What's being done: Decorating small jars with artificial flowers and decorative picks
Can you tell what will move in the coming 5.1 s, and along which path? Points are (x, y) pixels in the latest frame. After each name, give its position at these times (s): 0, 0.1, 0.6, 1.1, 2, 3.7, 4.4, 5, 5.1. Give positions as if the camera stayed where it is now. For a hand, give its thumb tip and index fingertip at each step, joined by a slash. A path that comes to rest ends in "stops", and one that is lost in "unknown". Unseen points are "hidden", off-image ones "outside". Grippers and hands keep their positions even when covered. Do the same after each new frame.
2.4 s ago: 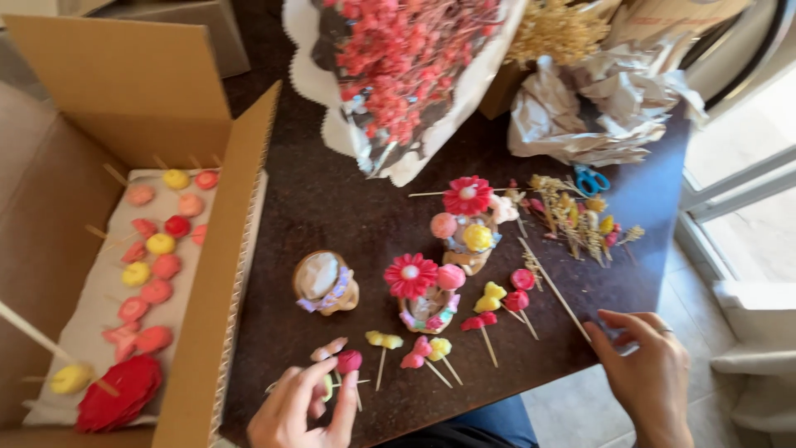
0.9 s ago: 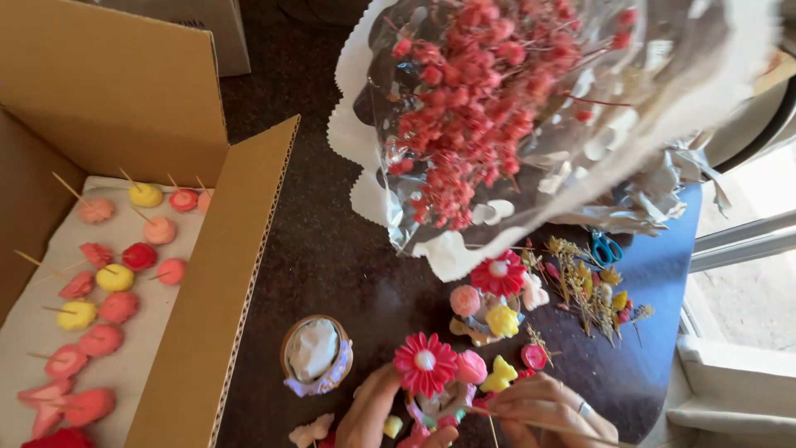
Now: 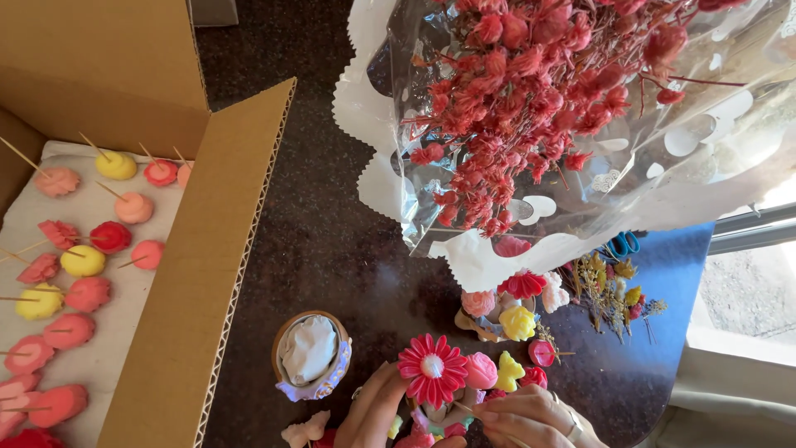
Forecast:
long wooden skewer: (504, 432) (509, 432) (556, 444) (577, 338) (577, 361) stops
pale pink butterfly pick: (305, 431) (305, 431) (305, 431) (305, 431) outside (471, 428) (467, 418) stops
left hand: (463, 426)/(413, 367) (463, 428)/(418, 367) (461, 427)/(406, 372) outside outside unknown
right hand: (488, 440)/(485, 412) (480, 429)/(472, 406) (553, 444)/(548, 428) (601, 393)/(603, 385) outside (466, 442)/(483, 428) outside/(527, 415) outside/(511, 398) (508, 446)/(558, 406)

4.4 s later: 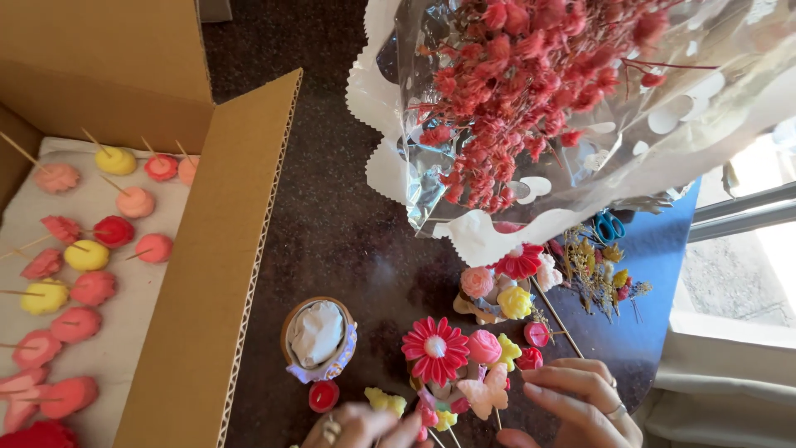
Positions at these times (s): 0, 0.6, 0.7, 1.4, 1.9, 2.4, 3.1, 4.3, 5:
small jar with red daisy and pink bud: (448, 380) (448, 380) (448, 380) (448, 380) (448, 380) (448, 380) (448, 380) (462, 410) (471, 400)
pale pink butterfly pick: (484, 391) (484, 391) (484, 391) (484, 391) (484, 391) (484, 391) (484, 391) (494, 385) (497, 379)
round yellow flower pick: outside outside outside outside outside (386, 429) (538, 393) (473, 407) (472, 409)
left hand: (424, 433)/(421, 410) (429, 421)/(417, 402) (428, 418)/(414, 406) outside outside unknown
right hand: (497, 432)/(530, 384) (477, 422)/(514, 369) (512, 414)/(558, 375) outside outside outside outside/(576, 440) outside/(493, 434) (606, 373)/(601, 372)

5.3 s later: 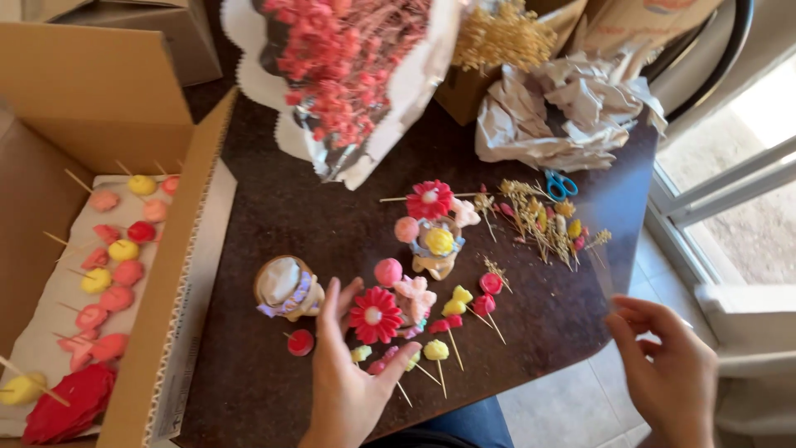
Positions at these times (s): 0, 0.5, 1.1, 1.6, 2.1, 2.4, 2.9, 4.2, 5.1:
long wooden skewer: (606, 284) (465, 375) (446, 378) (442, 380) (461, 353) (456, 359) (447, 356) (457, 379) (465, 393)
small jar with red daisy and pink bud: (394, 315) (383, 313) (382, 312) (382, 314) (383, 314) (382, 314) (382, 315) (380, 311) (378, 344)
pale pink butterfly pick: (415, 296) (409, 296) (406, 294) (405, 291) (405, 291) (403, 289) (406, 290) (404, 289) (394, 319)
left hand: (416, 348)/(336, 282) (408, 333)/(333, 269) (406, 332)/(333, 272) (405, 334)/(332, 273) (403, 328)/(361, 266) (404, 323)/(363, 264) (403, 331)/(365, 264) (403, 332)/(365, 262) outside/(462, 301)
right hand: (609, 319)/(611, 317) (438, 350)/(437, 351) (420, 347)/(414, 343) (408, 339)/(401, 336) (408, 328)/(416, 328) (418, 329)/(407, 326) (411, 329)/(399, 322) (405, 333)/(400, 327) outside/(465, 311)

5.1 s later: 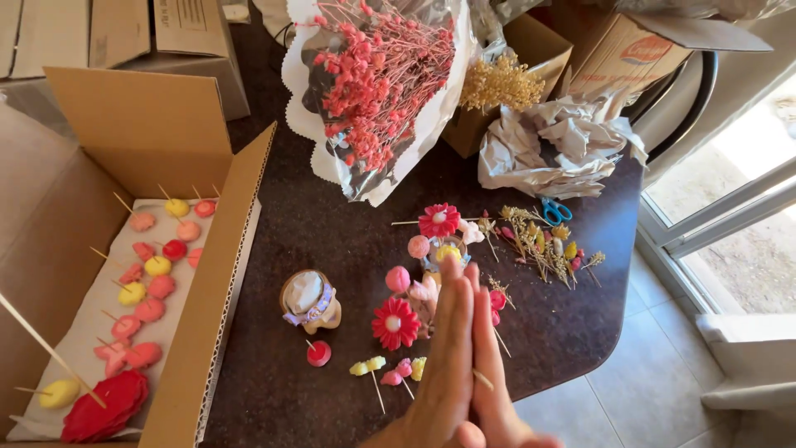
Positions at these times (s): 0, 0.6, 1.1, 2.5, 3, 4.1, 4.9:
long wooden skewer: (473, 371) (466, 344) (452, 365) (498, 340) (512, 287) stops
small jar with red daisy and pink bud: (409, 317) (409, 317) (397, 314) (387, 322) (392, 318) (388, 303) (371, 307)
pale pink butterfly pick: (424, 294) (424, 294) (414, 284) (404, 293) (409, 291) (407, 277) (389, 282)
round yellow flower pick: (441, 362) (441, 362) (441, 362) (441, 362) (441, 362) (443, 338) (423, 333)
left hand: (473, 408)/(469, 290) (372, 339)/(333, 249) (396, 369)/(357, 294) (423, 335)/(351, 266) (421, 335)/(345, 265) (399, 338)/(371, 276) (393, 340)/(368, 277)
right hand: (502, 422)/(471, 301) (457, 361)/(474, 312) (423, 342)/(431, 311) (485, 331)/(472, 334) (518, 301)/(520, 296) (427, 338)/(456, 343) (413, 339)/(426, 339)

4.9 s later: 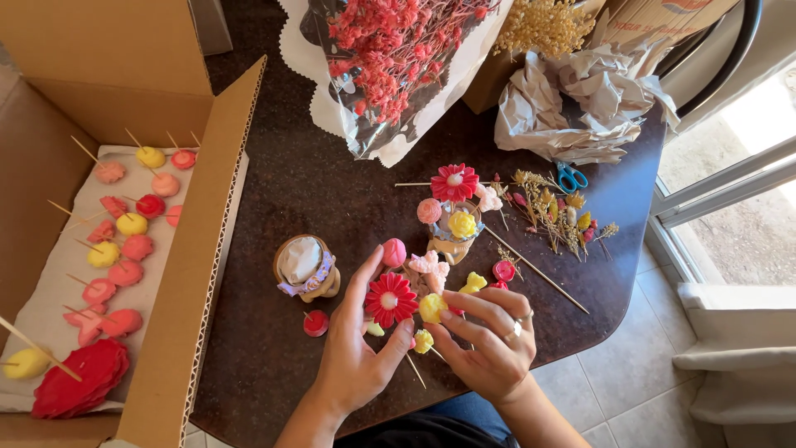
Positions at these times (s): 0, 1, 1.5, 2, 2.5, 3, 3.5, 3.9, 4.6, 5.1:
round yellow flower pick: (433, 307) (438, 300) (436, 301) (440, 302) (432, 312) (460, 291) (457, 290) (441, 280) (433, 278) (437, 290)
right hand: (429, 319)/(445, 320) (433, 307)/(442, 296) (436, 310)/(440, 299) (437, 306)/(440, 298) (432, 324)/(443, 304) (456, 300)/(471, 289) (454, 297)/(466, 289) (438, 292)/(450, 276) (430, 292)/(437, 276) (433, 302)/(445, 291)

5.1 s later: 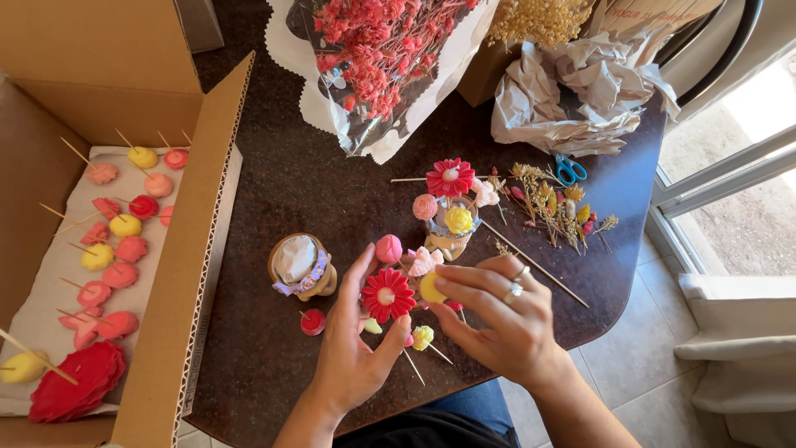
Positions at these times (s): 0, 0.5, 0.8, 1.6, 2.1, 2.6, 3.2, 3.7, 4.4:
long wooden skewer: (535, 264) (535, 264) (535, 264) (535, 264) (535, 264) (535, 264) (574, 299) (508, 267) (477, 288)
round yellow flower pick: (432, 287) (448, 288) (447, 286) (429, 299) (474, 333) (451, 333) stops
right hand: (428, 300)/(439, 289) (444, 298)/(456, 287) (446, 295)/(458, 285) (427, 307)/(437, 295) (465, 338)/(472, 318) (525, 293)/(531, 286) (590, 289)/(591, 280) (470, 276)/(458, 279) (442, 286)/(437, 286)

